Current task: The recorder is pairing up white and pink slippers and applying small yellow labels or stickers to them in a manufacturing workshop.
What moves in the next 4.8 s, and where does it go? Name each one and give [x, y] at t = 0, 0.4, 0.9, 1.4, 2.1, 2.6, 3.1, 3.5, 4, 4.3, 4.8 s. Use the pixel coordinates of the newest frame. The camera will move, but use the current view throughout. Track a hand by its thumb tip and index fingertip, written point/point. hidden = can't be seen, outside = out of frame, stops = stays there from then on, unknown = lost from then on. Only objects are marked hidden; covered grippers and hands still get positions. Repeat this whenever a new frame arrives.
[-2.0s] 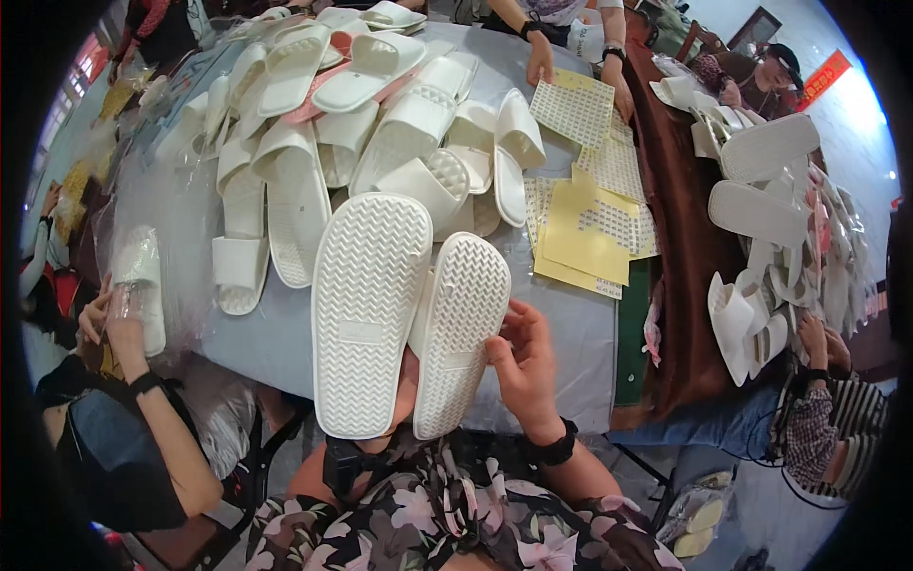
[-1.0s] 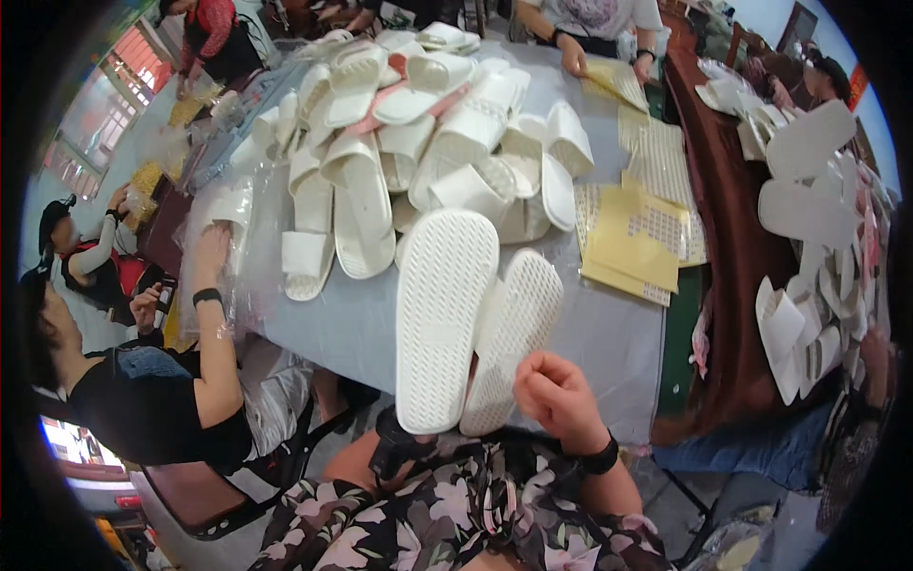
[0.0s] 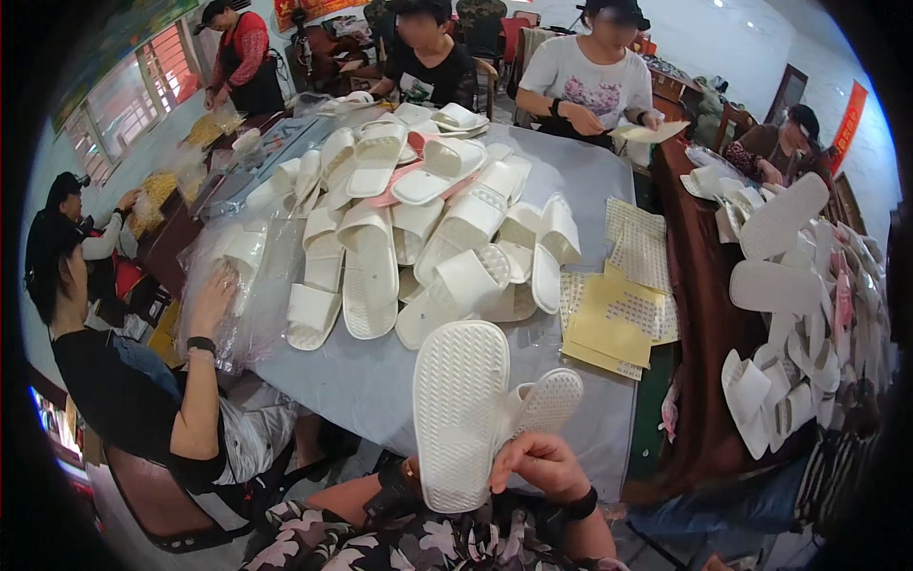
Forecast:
pair of white slippers: [489, 417] [489, 427] [496, 425] [478, 423] [489, 431] [476, 426] [465, 422] stops
right hand: [516, 461]/[513, 465] [523, 473]/[517, 481] [523, 465]/[515, 471] [522, 475]/[512, 483] [508, 471]/[497, 478] [513, 467]/[505, 473] [517, 466]/[508, 468] [519, 463]/[509, 466] [517, 459]/[506, 462] [515, 459]/[504, 462] [523, 456]/[515, 460]

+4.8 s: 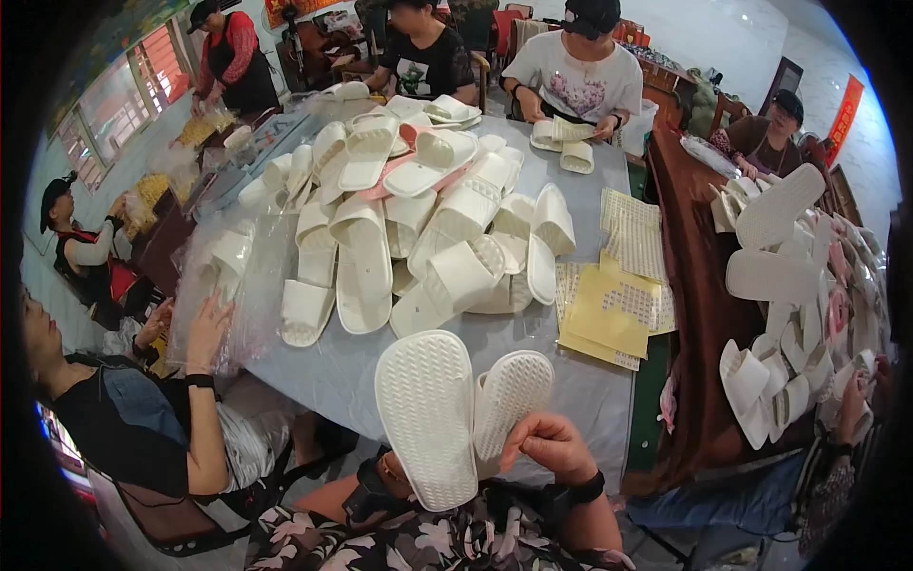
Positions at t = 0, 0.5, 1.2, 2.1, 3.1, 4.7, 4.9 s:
pair of white slippers: [461, 417] [461, 400] [484, 386] [428, 182] [436, 207] stops
white slipper: [746, 391] [746, 391] [746, 391] [746, 391] [720, 373] [473, 396] [478, 399]
white slipper: [772, 381] [772, 381] [772, 381] [772, 381] [772, 381] [542, 402] [544, 404]
left hand: [428, 428]/[469, 433] [442, 440]/[451, 416] [469, 399]/[472, 394] [415, 200]/[426, 166] [478, 379]/[492, 339] [469, 388]/[445, 347] [473, 392]/[452, 356]
right hand: [518, 446]/[510, 450] [573, 409]/[577, 408] [629, 388]/[636, 383] [590, 388]/[592, 384] [708, 398]/[706, 406] [571, 394]/[578, 399] [571, 397]/[578, 404]

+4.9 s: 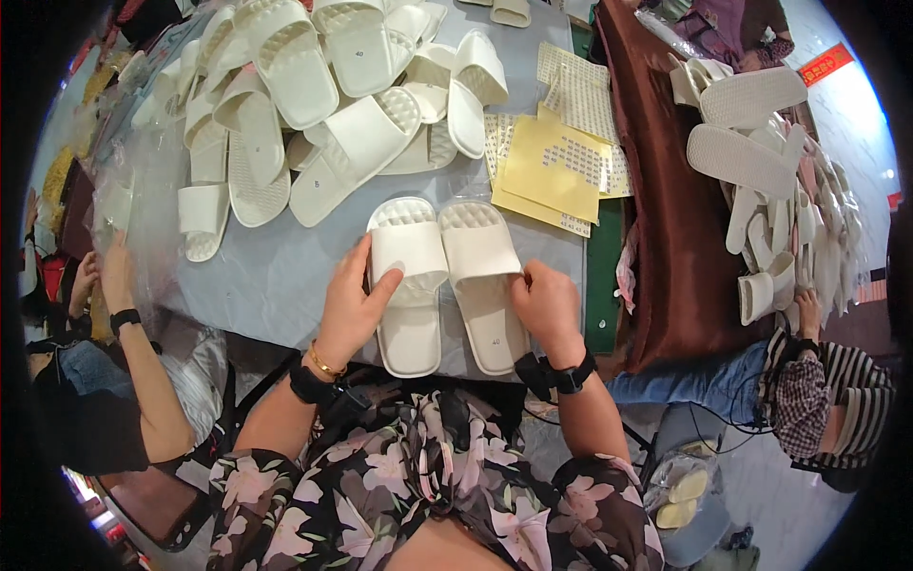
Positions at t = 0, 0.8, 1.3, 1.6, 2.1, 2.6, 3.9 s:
left hand: [399, 276]/[371, 235] [459, 354]/[468, 307] stops
right hand: [515, 275]/[525, 283] [486, 348]/[489, 337] [485, 348]/[489, 336] [486, 351]/[489, 336] [486, 351]/[488, 343] [486, 333]/[492, 329] [503, 342]/[506, 342]

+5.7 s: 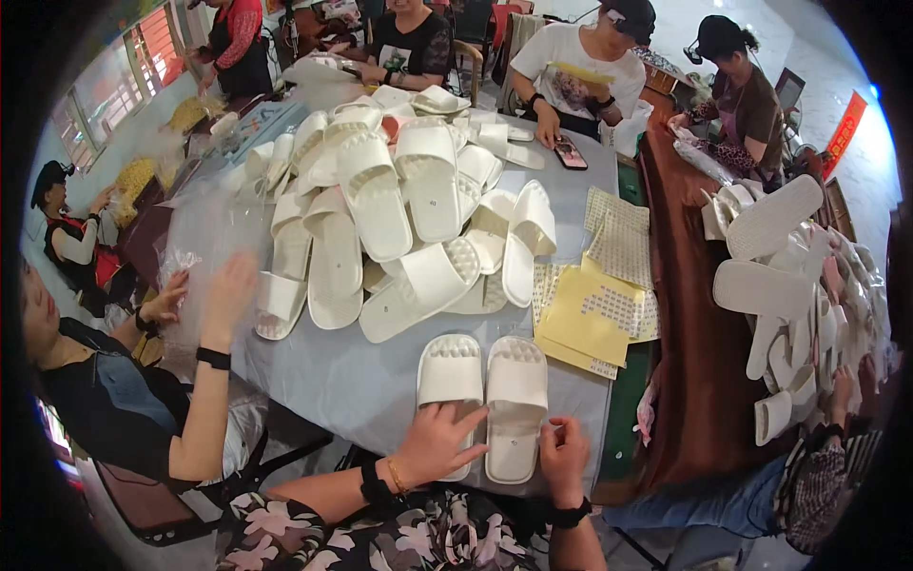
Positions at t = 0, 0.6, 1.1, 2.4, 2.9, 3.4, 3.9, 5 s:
white slipper: [451, 393] [456, 392] [448, 366] [355, 124] [298, 167] stops
white slipper: [515, 407] [521, 399] [519, 391] [373, 129] stops
white slipper: [762, 290] [762, 290] [762, 290] [762, 290] [761, 289] [762, 295] [711, 369] [417, 322]
white slipper: [775, 217] [775, 217] [775, 217] [775, 217] [775, 217] [711, 263] [646, 298] [646, 298]
white slipper: hidden hidden hidden hidden hidden hidden [505, 404] [451, 420]
left hand: [485, 448]/[483, 412] [515, 428]/[495, 399] [502, 422]/[485, 379] [345, 158]/[337, 130] [430, 386]/[440, 350] [454, 414]/[461, 389] [467, 372]/[493, 374] [368, 335]/[387, 308]
right hand: [547, 429]/[554, 425] [540, 431]/[543, 429] [542, 429]/[544, 428] [745, 343]/[745, 336] [780, 304]/[781, 312] [796, 305]/[800, 308] [772, 379]/[767, 358] [598, 414]/[612, 387]

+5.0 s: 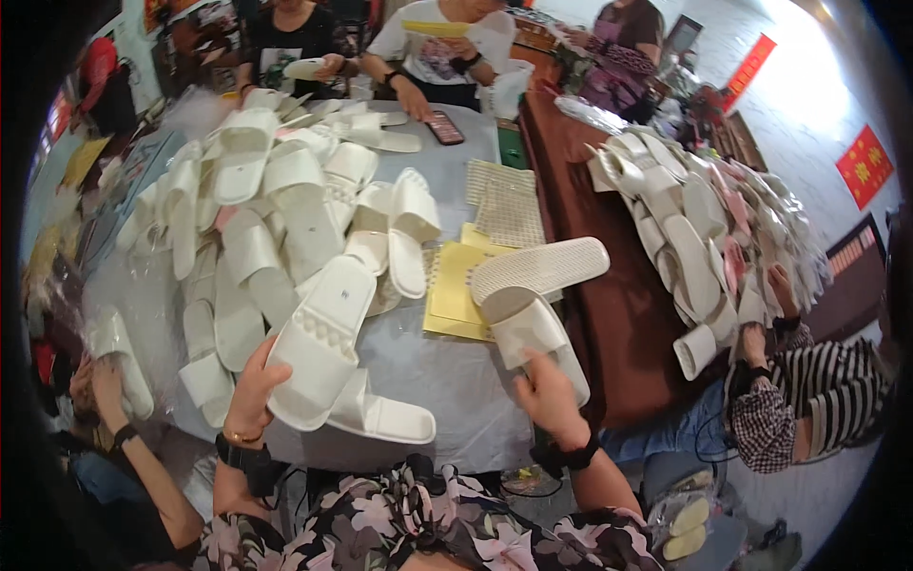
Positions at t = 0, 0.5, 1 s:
white slipper: [321, 343] [347, 372] [350, 379]
white slipper: [541, 268] [544, 275] [616, 283]
white slipper: [535, 343] [539, 347] [693, 281]
left hand: [282, 367]/[293, 333] [306, 399]/[317, 361] [308, 405]/[319, 367]
right hand: [517, 383]/[523, 355] [563, 348]/[574, 349] [703, 311]/[704, 320]

